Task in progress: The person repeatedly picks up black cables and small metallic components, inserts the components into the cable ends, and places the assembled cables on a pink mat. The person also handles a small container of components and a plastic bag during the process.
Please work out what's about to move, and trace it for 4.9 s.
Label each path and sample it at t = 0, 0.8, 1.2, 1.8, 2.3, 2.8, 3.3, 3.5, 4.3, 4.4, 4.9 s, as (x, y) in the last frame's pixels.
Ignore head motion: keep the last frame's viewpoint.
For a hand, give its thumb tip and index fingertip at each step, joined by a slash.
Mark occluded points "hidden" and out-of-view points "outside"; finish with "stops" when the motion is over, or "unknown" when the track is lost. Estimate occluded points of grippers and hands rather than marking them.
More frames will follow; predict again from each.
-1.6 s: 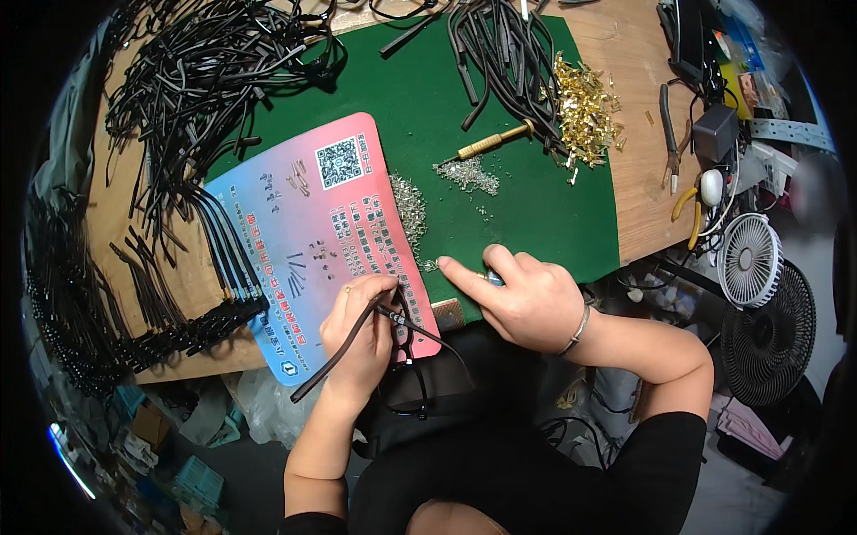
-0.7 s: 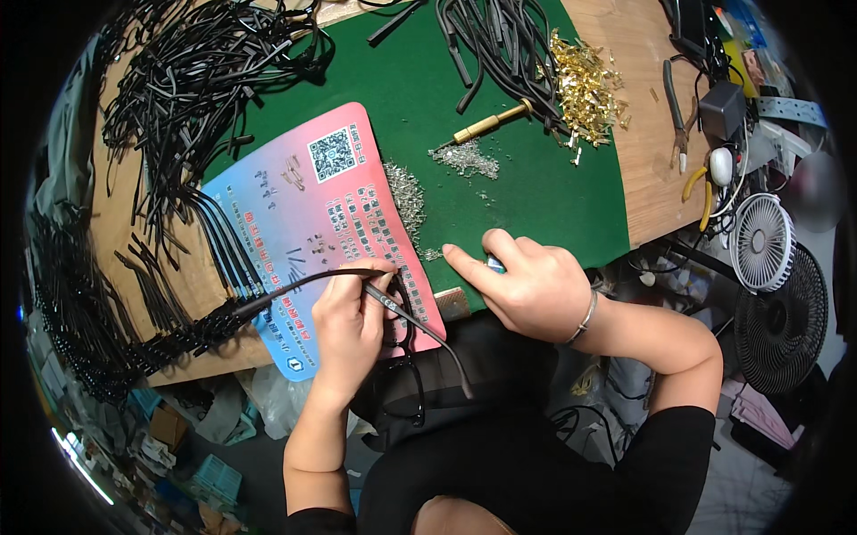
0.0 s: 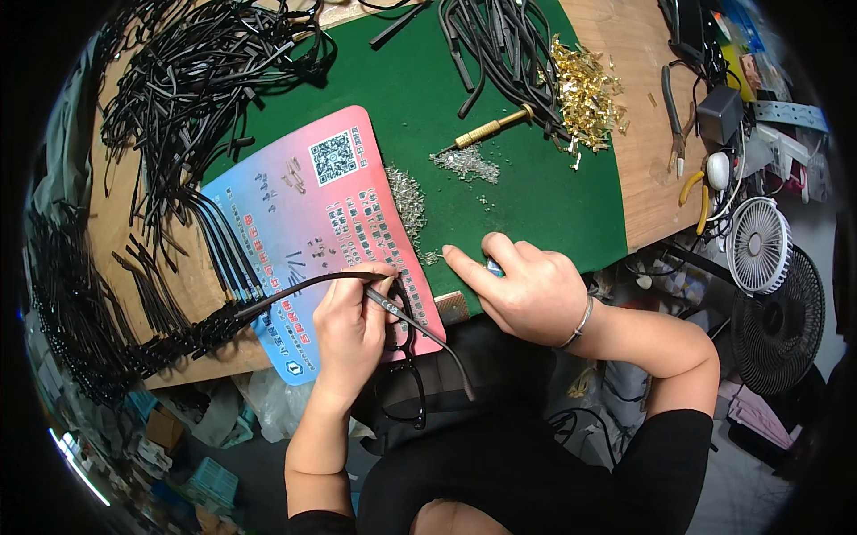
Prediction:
small screwdriver with green handle and brass tip: (494, 267) (464, 270) (464, 271) (446, 270) (452, 270) (505, 242) (492, 249) (489, 257) (492, 261) (491, 262) (459, 318)
black eyeglass frame: (407, 350) (404, 357) (405, 356) (405, 354) (408, 349) (353, 276) (365, 275) (377, 271) (365, 268) (365, 267) (373, 265)
left hand: (382, 286)/(388, 272) (382, 284)/(388, 271) (382, 290)/(391, 274) (382, 285)/(388, 272) (376, 287)/(385, 272) (326, 291)/(316, 252) (391, 359)/(380, 355) (408, 359)/(400, 352) (405, 344)/(398, 342) (407, 343)/(399, 338) (401, 337)/(395, 336)
right hand: (491, 283)/(456, 254) (451, 306)/(413, 285) (451, 306)/(416, 288) (446, 295)/(426, 271) (449, 298)/(431, 269) (482, 275)/(461, 240) (484, 273)/(449, 243) (485, 275)/(447, 250) (476, 284)/(448, 260) (475, 287)/(449, 261) (456, 340)/(417, 333)

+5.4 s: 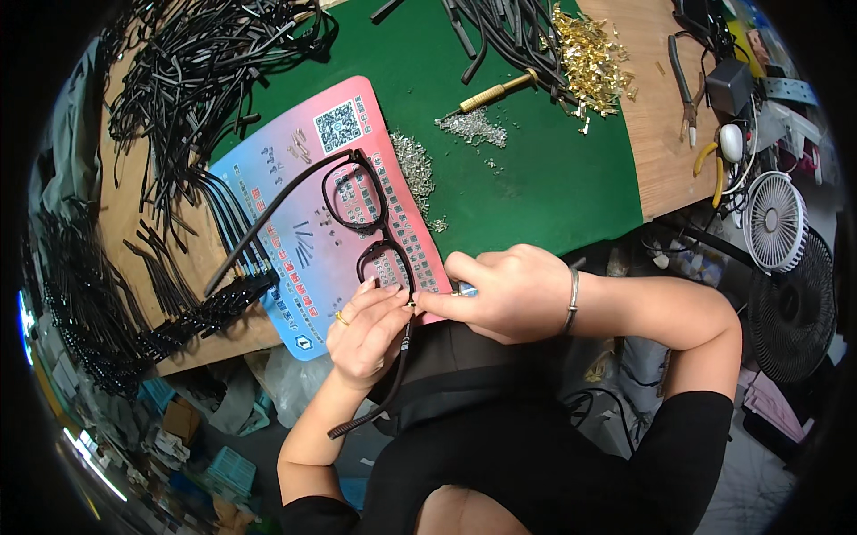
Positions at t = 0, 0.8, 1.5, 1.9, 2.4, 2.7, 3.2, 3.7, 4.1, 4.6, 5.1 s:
small screwdriver with green handle and brass tip: (465, 289) (470, 252) (499, 235) (497, 235) (502, 226) (497, 223) (498, 223) (561, 199) (548, 222) (526, 262) (507, 270)
black eyeglass frame: (382, 237) (362, 290) hidden hidden hidden hidden hidden hidden hidden hidden hidden
stack of assembled black eyeglass frames: (228, 304) (228, 304) (231, 307) (307, 360) (189, 321) (174, 317) (171, 331) (168, 344) stops
black eyeglass temple arm: hidden hidden hidden hidden hidden hidden (145, 148) (261, 273) (369, 285) (468, 302) (466, 325)
left hand: (410, 307)/(406, 306) (447, 342)/(413, 311) (305, 277)/(271, 246) (314, 385)/(283, 356) (159, 325)/(158, 308) (148, 273)/(140, 240) (137, 173)/(140, 156) (243, 290)/(244, 273) (381, 297)/(380, 258) (467, 314)/(478, 292) (468, 327)/(485, 303)
right hand: (462, 310)/(427, 301) (481, 274)/(458, 237) (500, 249)/(486, 223) (495, 246)/(484, 224) (497, 238)/(490, 216) (483, 235)/(478, 211) (476, 238)/(472, 215) (549, 203)/(555, 190) (567, 130)/(581, 134) (498, 307)/(502, 293) (477, 316)/(481, 296)

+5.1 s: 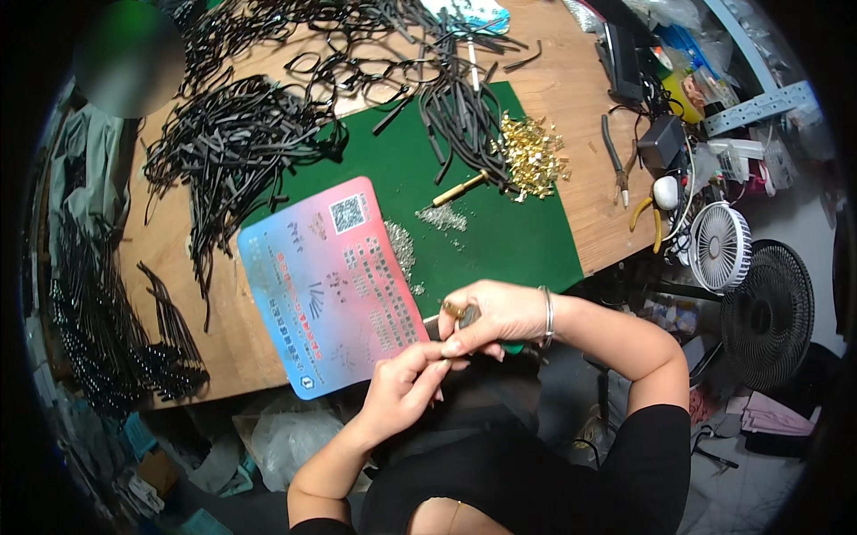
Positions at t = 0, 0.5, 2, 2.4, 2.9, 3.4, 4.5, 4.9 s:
small screwdriver with green handle and brass tip: (467, 316) (497, 275) (436, 318) (440, 316) (430, 322) (465, 284) (519, 273) (477, 305)
black eyeglass temple arm: (439, 361) (405, 331) (415, 313) (417, 312) (417, 307) hidden hidden hidden
black eyeglass temple arm: (392, 114) (392, 114) (392, 114) (392, 114) (392, 114) (394, 115) (419, 336) (431, 338)
left hand: (441, 363)/(454, 344) (410, 343)/(413, 314) (416, 319)/(413, 297) (415, 317)/(414, 292) (414, 317)/(415, 293) (392, 157)/(378, 147) (428, 346)/(430, 337) (440, 340)/(448, 325)
right hand: (446, 348)/(450, 338) (485, 297)/(483, 263) (447, 331)/(432, 313) (443, 324)/(426, 311) (440, 330)/(427, 311) (464, 304)/(455, 278) (489, 280)/(488, 271) (444, 317)/(441, 303)

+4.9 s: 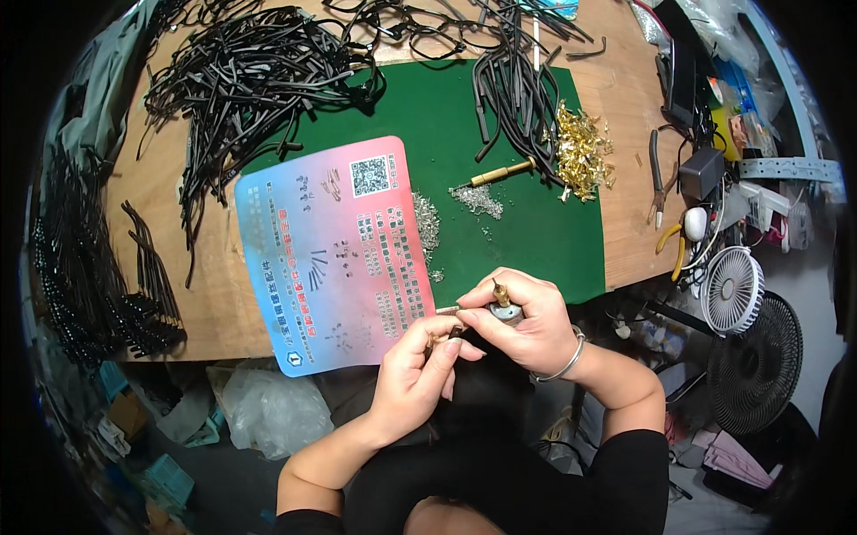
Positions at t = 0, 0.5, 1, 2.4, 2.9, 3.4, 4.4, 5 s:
small screwdriver with green handle and brass tip: (505, 308) (497, 299) (520, 271) (446, 310) (442, 303) (470, 279) (447, 87) (516, 131)
black eyeglass temple arm: hidden hidden hidden hidden (411, 304) (397, 262) (372, 342) (382, 346)
black eyeglass temple arm: (449, 337) (459, 335) (416, 308) (420, 302) (423, 283) (393, 273) (333, 253) (319, 296)
black eyeglass frame: hidden hidden hidden hidden hidden hidden (435, 90) (534, 165)
left hand: (456, 339)/(467, 322) (459, 339)/(469, 325) (415, 318)/(424, 296) (415, 306)/(420, 277) (412, 304)/(421, 272) (399, 280)/(406, 238) (376, 280)/(375, 275) (382, 286)/(380, 279)
right hand: (466, 315)/(465, 298) (464, 311)/(459, 308) (510, 290)/(509, 257) (452, 325)/(443, 301) (443, 307)/(427, 299) (474, 301)/(469, 266) (448, 97)/(451, 94) (469, 109)/(469, 121)

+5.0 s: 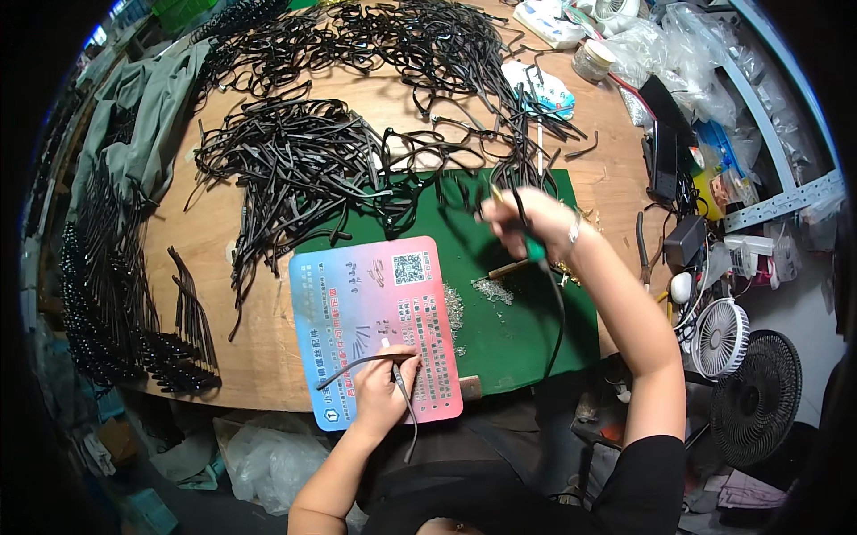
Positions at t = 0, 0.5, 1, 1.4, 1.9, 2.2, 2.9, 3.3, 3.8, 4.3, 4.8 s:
small screwdriver with green handle and brass tip: (522, 234) (470, 401) (465, 364) (504, 352) (505, 360) (502, 360) (484, 362) (482, 361) (474, 361) (473, 358) (483, 362)
black eyeglass temple arm: (408, 408) (413, 404) (425, 402) (439, 413) (437, 417) (439, 417) (422, 420) (424, 419) (427, 418) (427, 417) (394, 383)
black eyeglass temple arm: (358, 362) (339, 360) (361, 370) (394, 403) (392, 400) (393, 400) (371, 340) (376, 340) (381, 332) (379, 332) (360, 318)
black eyeglass frame: (536, 261) (446, 394) (445, 396) (441, 411) (443, 410) (442, 412) (432, 416) (433, 416) (435, 415) (435, 415) (427, 357)
left hand: (411, 358)/(409, 352) (407, 348)/(404, 345) (411, 350)/(409, 346) (424, 366)/(432, 358) (424, 369)/(433, 357) (424, 368)/(432, 358) (431, 361)/(431, 356) (432, 359)/(431, 355) (430, 360)/(430, 353) (431, 358)/(432, 352) (393, 334)/(390, 302)
right hand: (487, 217)/(487, 226) (460, 410)/(465, 395) (468, 377)/(464, 345) (500, 373)/(499, 339) (497, 376)/(481, 348) (498, 376)/(475, 347) (469, 385)/(448, 367) (470, 385)/(447, 367) (471, 378)/(456, 358) (471, 375)/(458, 355) (489, 379)/(479, 349)

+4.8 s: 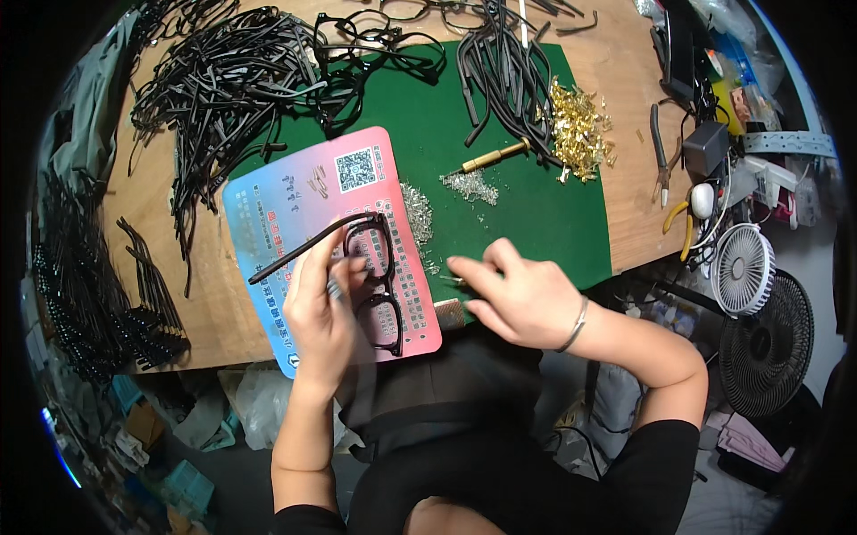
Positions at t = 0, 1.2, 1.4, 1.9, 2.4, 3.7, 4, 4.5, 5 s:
small screwdriver with green handle and brass tip: (466, 281) (470, 316) (456, 324) (455, 326) (447, 317) (456, 300) (488, 295) (582, 177) (503, 300)
black eyeglass temple arm: (351, 321) (367, 404) (369, 409) (374, 412) (376, 401) hidden hidden hidden hidden
black eyeglass temple arm: (311, 242) (294, 205) (291, 205) (294, 204) (310, 208) (270, 251) stops
black eyeglass frame: (384, 285) (389, 267) (394, 267) (392, 269) (392, 271) (242, 347) stops
black eyeglass temple arm: hidden hidden hidden hidden hidden (197, 136) (212, 115) (335, 280) (467, 339)
left hand: (343, 257)/(334, 217) (403, 342)/(396, 337) (397, 337)/(395, 336) (395, 337)/(394, 337) (401, 336)/(396, 337) (202, 160)/(197, 156) (191, 157)/(190, 156) (312, 311)/(313, 296) (463, 351)/(471, 322)
right hand: (476, 303)/(459, 265) (461, 343)/(431, 322) (446, 351)/(421, 331) (443, 350)/(417, 332) (437, 343)/(425, 321) (456, 316)/(447, 290) (486, 298)/(481, 277) (561, 174)/(570, 172) (474, 310)/(470, 291)

